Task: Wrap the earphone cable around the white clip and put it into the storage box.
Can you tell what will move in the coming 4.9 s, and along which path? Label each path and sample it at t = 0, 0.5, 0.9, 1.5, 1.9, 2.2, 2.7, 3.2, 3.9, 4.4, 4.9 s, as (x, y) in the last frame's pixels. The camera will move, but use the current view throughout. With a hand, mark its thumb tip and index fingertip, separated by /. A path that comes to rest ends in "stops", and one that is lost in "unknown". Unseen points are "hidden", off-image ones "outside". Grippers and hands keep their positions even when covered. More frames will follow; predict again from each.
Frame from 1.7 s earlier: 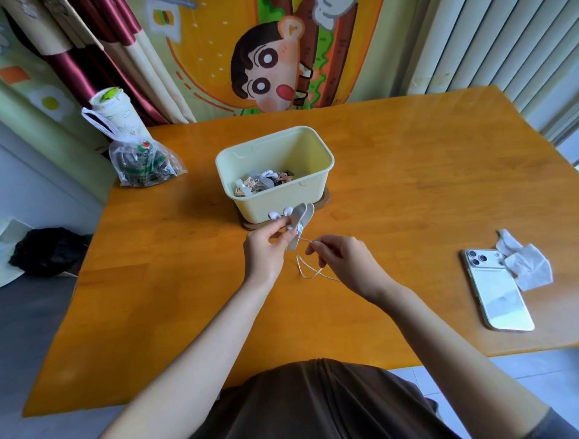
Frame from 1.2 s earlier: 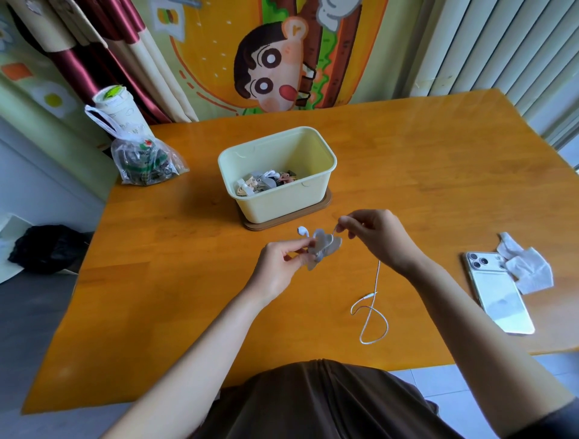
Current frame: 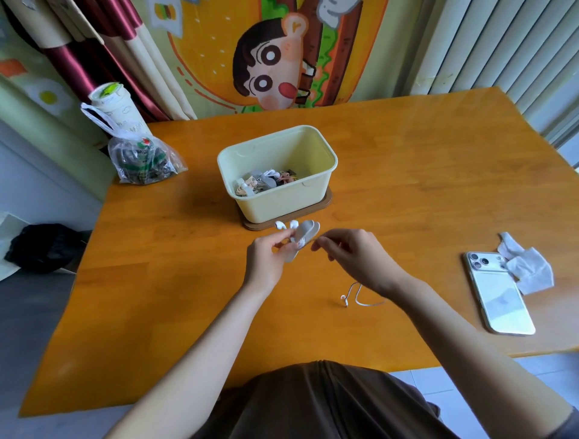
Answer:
white clip with wired earphones: (302, 235) (324, 249) (303, 214) (303, 247) (321, 264) (311, 241) (278, 225) (303, 262) (305, 223) (292, 231) (309, 256)
left hand: (297, 240)/(298, 228) (319, 256)/(327, 238) (300, 220)/(306, 198) (293, 251)/(296, 235) (315, 271)/(324, 257) (308, 246)/(318, 229) (275, 228)/(275, 217) (295, 264)/(303, 251) (301, 227)/(306, 210) (283, 234)/(283, 219) (296, 258)/(305, 243)
right hand: (319, 237)/(312, 251) (339, 225)/(340, 241) (321, 244)/(316, 261) (324, 254)/(319, 263) (343, 235)/(344, 237) (332, 247)/(330, 256) (310, 261)/(310, 272) (332, 243)/(332, 253) (317, 264)/(315, 272) (310, 264)/(302, 268) (334, 242)/(330, 250)

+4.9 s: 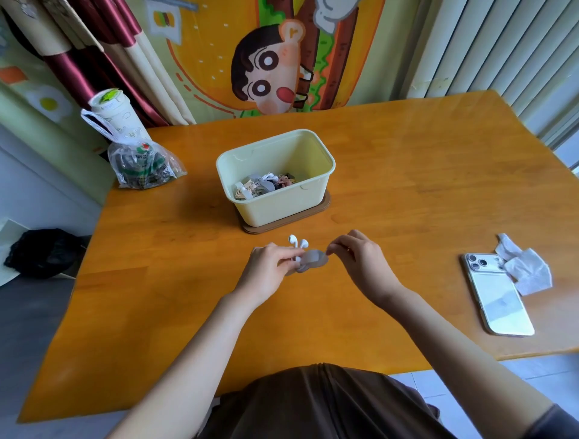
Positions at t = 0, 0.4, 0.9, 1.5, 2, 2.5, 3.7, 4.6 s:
white clip with wired earphones: (308, 259) (307, 270) (314, 264) (284, 229) (306, 252) (319, 241) (313, 234) (317, 254)
left hand: (295, 261)/(303, 245) (300, 272)/(307, 257) (307, 269)/(317, 253) (279, 234)/(277, 218) (299, 256)/(302, 239) (314, 240)/(322, 229) (307, 232)/(316, 228) (318, 242)/(328, 249)
right hand: (332, 244)/(328, 252) (328, 239)/(325, 244) (331, 237)/(329, 240) (308, 267)/(300, 275) (327, 246)/(319, 248) (331, 235)/(327, 247) (318, 259)/(312, 274) (326, 263)/(329, 252)

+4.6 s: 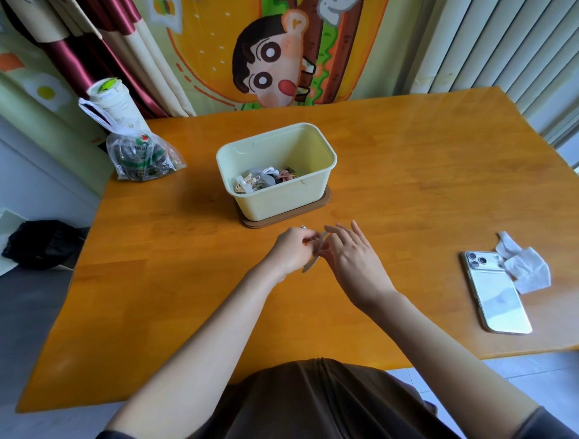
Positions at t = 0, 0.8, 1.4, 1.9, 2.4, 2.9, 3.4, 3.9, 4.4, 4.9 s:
white clip with wired earphones: (317, 250) (311, 235) (313, 234) (310, 232) (315, 229) (315, 224) (316, 221) (316, 224) (294, 219) (302, 158)
left hand: (318, 237)/(328, 245) (320, 225)/(297, 218) (308, 221)/(314, 220) (303, 218)/(309, 216) (318, 220)/(321, 219) (312, 219)/(322, 213) (315, 219)/(319, 210) (311, 218)/(316, 209) (290, 213)/(295, 210) (266, 192)/(262, 178)
right hand: (326, 258)/(330, 248) (315, 237)/(328, 238) (316, 232)/(323, 232) (317, 231)/(325, 230) (324, 227)/(328, 222) (324, 222)/(333, 223) (330, 216)/(333, 215) (332, 213)/(332, 211) (303, 233)/(309, 226) (307, 164)/(321, 170)

